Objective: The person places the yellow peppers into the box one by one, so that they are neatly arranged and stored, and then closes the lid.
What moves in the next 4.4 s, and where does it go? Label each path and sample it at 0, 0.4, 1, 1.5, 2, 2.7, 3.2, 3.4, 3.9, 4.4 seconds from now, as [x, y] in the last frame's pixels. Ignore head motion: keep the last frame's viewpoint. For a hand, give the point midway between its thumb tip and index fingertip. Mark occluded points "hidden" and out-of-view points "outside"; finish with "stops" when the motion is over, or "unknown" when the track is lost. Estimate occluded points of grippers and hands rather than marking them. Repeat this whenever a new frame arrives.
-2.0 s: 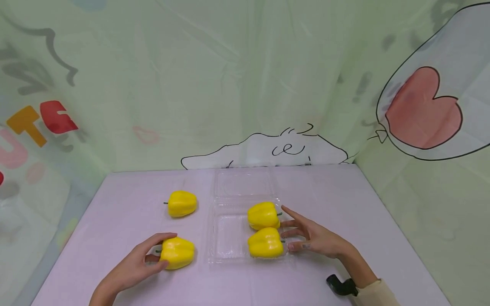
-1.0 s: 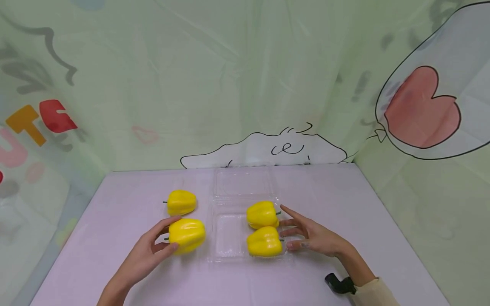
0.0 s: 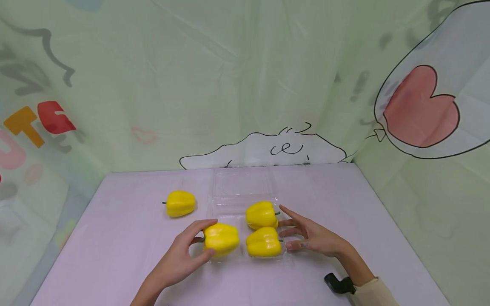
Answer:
yellow bell pepper: [221, 240] [224, 239] [227, 240] [230, 242] stops
left hand: [230, 235] [232, 234] [235, 235] [238, 237] stops

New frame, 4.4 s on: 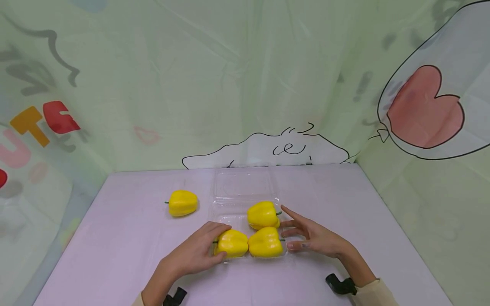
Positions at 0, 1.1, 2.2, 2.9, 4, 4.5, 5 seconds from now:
yellow bell pepper: [183, 203] [183, 203] [183, 203] [184, 203] [184, 204] [185, 202] [191, 196]
left hand: [240, 240] [241, 240] [203, 206] [192, 198] [192, 197] [194, 195] [199, 190]

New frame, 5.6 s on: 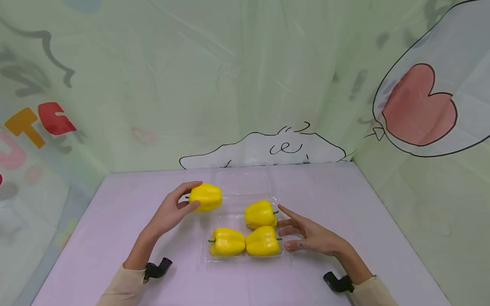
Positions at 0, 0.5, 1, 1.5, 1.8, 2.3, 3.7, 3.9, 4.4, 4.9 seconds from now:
yellow bell pepper: [205, 197] [219, 208] [226, 212] stops
left hand: [213, 193] [227, 203] [235, 208] stops

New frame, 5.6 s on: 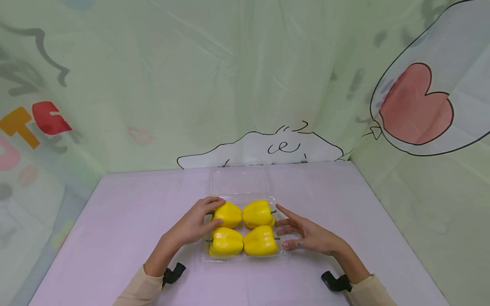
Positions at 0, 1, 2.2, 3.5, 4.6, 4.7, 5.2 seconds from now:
left hand: [235, 212] [237, 212] [224, 195] [218, 185] [219, 184] [218, 184] [218, 180]

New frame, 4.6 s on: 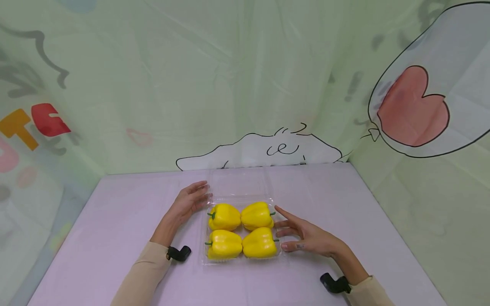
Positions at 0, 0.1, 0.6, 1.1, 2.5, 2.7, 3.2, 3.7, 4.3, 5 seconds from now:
clear plastic clamshell box: [240, 213] [240, 212] [240, 207] [241, 207] [242, 229] stops
left hand: [218, 186] [217, 186] [217, 182] [215, 185] [207, 226] [208, 234] [215, 250] [215, 250] [215, 250] [217, 262]

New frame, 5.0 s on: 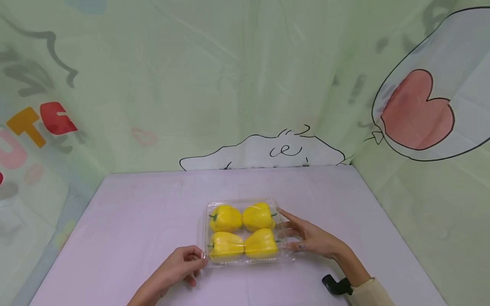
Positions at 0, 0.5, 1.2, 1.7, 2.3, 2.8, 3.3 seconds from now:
right hand: [292, 227] [292, 227] [292, 233] [295, 255] [293, 261] stops

